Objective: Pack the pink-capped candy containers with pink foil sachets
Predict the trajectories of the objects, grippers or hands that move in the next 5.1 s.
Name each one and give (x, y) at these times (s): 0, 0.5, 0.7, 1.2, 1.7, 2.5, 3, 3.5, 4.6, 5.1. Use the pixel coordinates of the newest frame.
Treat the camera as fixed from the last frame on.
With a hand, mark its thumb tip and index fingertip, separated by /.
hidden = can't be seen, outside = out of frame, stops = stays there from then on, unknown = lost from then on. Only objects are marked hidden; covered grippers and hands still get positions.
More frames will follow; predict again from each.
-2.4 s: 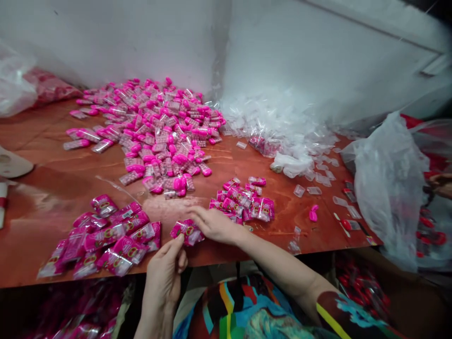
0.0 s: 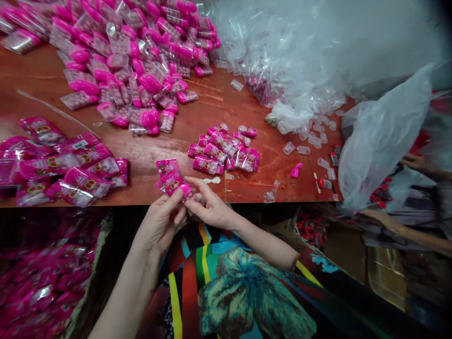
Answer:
pink foil sachet: (172, 186) (166, 184) (163, 185) (171, 184) (173, 187) (178, 188) (179, 189) (207, 174) hidden hidden
pink-capped candy container: (189, 193) (192, 193) (192, 194) (189, 197) (190, 197) (187, 195) (182, 191) (209, 175) hidden hidden
pink foil sachet: (167, 169) (167, 169) (167, 169) (167, 169) (167, 169) (167, 169) (167, 169) (167, 169) (164, 170) (190, 192)
pink-capped candy container: hidden hidden hidden hidden hidden hidden hidden hidden (189, 156) (200, 176)
left hand: (188, 190)/(189, 199) (176, 185)/(174, 200) (174, 185)/(172, 196) (180, 185)/(182, 203) (186, 189)/(188, 207) (190, 195)/(195, 203) (182, 185)/(184, 193) (181, 180)/(186, 181) (172, 186)/(172, 176) (190, 195)/(185, 193)
right hand: (185, 205)/(182, 180) (190, 202)/(190, 184) (191, 202)/(191, 185) (188, 211)/(186, 186) (189, 210)/(189, 186) (189, 203)/(189, 183) (186, 204)/(186, 188) (208, 184)/(210, 168) (173, 160)/(180, 148) (190, 184)/(194, 169)

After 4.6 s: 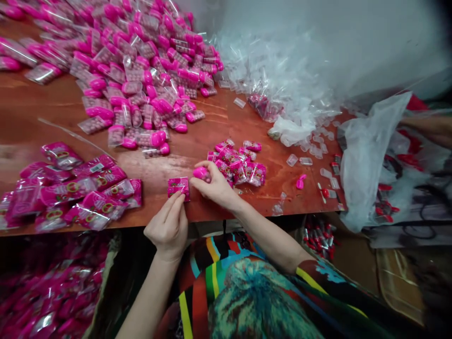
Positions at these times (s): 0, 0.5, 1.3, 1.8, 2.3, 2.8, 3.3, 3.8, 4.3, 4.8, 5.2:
pink foil sachet: (179, 188) (205, 210) (203, 211) (195, 208) (194, 208) (192, 211) (195, 206) (194, 199) (201, 204) (225, 158) (214, 138)
pink-capped candy container: (203, 174) (211, 192) (216, 197) (219, 209) (213, 212) (210, 213) (206, 212) (200, 203) (203, 205) (226, 160) (214, 138)
pink foil sachet: hidden (181, 190) (181, 190) (181, 190) (181, 190) (181, 190) (181, 190) (181, 190) (181, 190) (181, 190) (174, 184)
left hand: (186, 204)/(186, 195) (205, 214)/(200, 211) (210, 209)/(207, 221) (199, 209)/(195, 222) (200, 208)/(199, 222) (216, 213)/(212, 227) (215, 215)/(211, 223) (204, 206)/(205, 218) (216, 214)/(214, 214) (196, 204)/(195, 198) unknown
right hand: (188, 180)/(193, 167) (205, 202)/(207, 187) (207, 205)/(211, 194) (226, 203)/(214, 202) (211, 218)/(213, 201) (213, 219)/(211, 202) (214, 216)/(203, 202) (210, 210)/(202, 198) (216, 214)/(208, 203) (237, 183)/(240, 165) (185, 196)/(179, 182)

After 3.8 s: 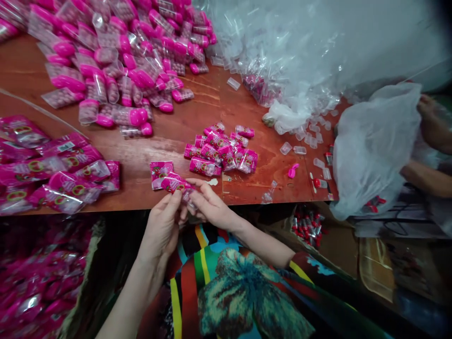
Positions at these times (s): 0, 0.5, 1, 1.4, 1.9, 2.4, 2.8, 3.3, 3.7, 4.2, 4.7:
pink foil sachet: (177, 185) (186, 190) (213, 144) (203, 122) stops
pink-capped candy container: (184, 189) (189, 192) (214, 146) (203, 122) stops
pink foil sachet: (161, 173) (161, 173) (161, 173) (156, 168) (161, 164) (144, 164) (125, 169) (122, 163) (136, 169) (159, 185) (182, 194)
pink-capped candy container: hidden hidden hidden hidden hidden hidden hidden hidden (159, 169) (205, 183) (202, 183)
left hand: (184, 190)/(187, 204) (198, 200)/(198, 200) (177, 189)/(178, 183) unknown
right hand: (191, 196)/(185, 184) (198, 200)/(193, 190) (222, 168)/(226, 149) (168, 182)/(162, 167) (161, 169)/(162, 165) (147, 161)/(135, 151) (120, 160)/(113, 162) (130, 131)/(125, 126) (150, 184)/(149, 159) (201, 168)/(196, 177) (187, 184)/(191, 176)

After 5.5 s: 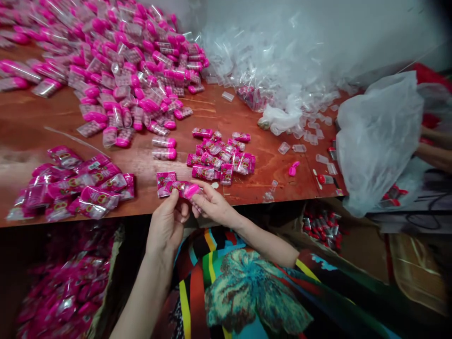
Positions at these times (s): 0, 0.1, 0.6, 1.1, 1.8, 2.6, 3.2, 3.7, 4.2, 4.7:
pink foil sachet: (182, 188) (178, 186) (180, 185) (184, 189) (170, 191) (185, 197) hidden hidden (191, 155) (191, 155)
pink-capped candy container: (194, 193) (193, 195) (197, 194) (196, 196) (191, 199) (190, 200) hidden hidden (191, 155) (191, 155)
pink foil sachet: (166, 184) (166, 184) (166, 184) (166, 184) (166, 184) (166, 184) (166, 184) (165, 178) (166, 193) (191, 198)
pink-capped candy container: (165, 154) (165, 154) (165, 154) (165, 154) (165, 154) (165, 154) (165, 154) (162, 155) (200, 183) (204, 187)
left hand: (182, 188)/(187, 200) (186, 189)/(189, 203) (192, 192)/(196, 204) (185, 190)/(192, 199) (188, 193)/(192, 203) (193, 196)/(194, 211) (176, 190)/(172, 180) (169, 189)/(172, 183) (172, 198)/(166, 190) (195, 201)/(196, 209)
right hand: (189, 197)/(186, 183) (190, 200)/(186, 183) (192, 198)/(191, 180) (192, 198)/(196, 190) (196, 202)/(194, 188) (192, 203)/(191, 190) (209, 172)/(211, 155) (165, 155)/(164, 151) (193, 187)/(201, 181) (194, 195)/(196, 183)

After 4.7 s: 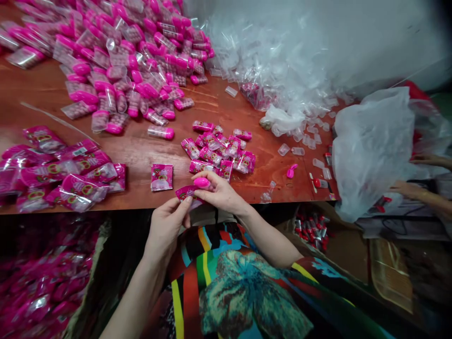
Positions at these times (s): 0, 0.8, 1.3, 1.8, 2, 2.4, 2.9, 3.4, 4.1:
pink foil sachet: (189, 195) (179, 197) (174, 196) (176, 197) (175, 197) (174, 197) (178, 194) (174, 189) (186, 194)
pink-capped candy container: (203, 184) (203, 183) (194, 199) (198, 203) (201, 199) (197, 203) (196, 204) (196, 202) (193, 201)
left hand: (193, 198)/(193, 206) (183, 194)/(179, 210) (176, 189)/(177, 207) (174, 190)/(175, 208) (176, 189)/(174, 206) (176, 192)/(176, 209) (193, 197)/(190, 212) (187, 195)/(191, 211) (195, 197)/(194, 211)
right hand: (193, 192)/(194, 179) (195, 187)/(199, 178) (190, 200)/(190, 189) (201, 196)/(189, 189) (196, 205)/(195, 187) (192, 212)/(193, 193) (192, 212)/(191, 195) (194, 211)/(192, 189) (191, 216)/(192, 188)

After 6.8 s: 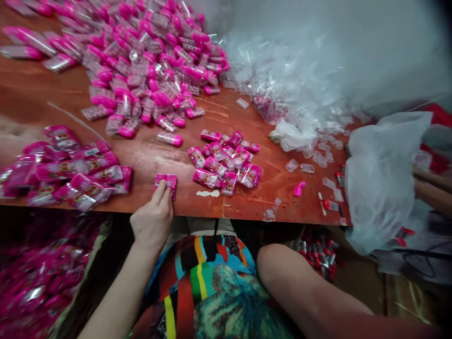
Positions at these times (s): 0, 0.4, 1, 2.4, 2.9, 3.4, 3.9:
pink foil sachet: (166, 186) (165, 182) (159, 183) (140, 188) (184, 205) (188, 206) (184, 204)
pink-capped candy container: (170, 138) (170, 138) (170, 138) (168, 182) (208, 189) (208, 203) (202, 211)
left hand: (171, 196)/(172, 186) (174, 198)/(173, 190) (173, 193)/(171, 205) (156, 191)/(157, 195) (185, 202)/(186, 201) (191, 205)/(194, 210) (198, 207)/(197, 226)

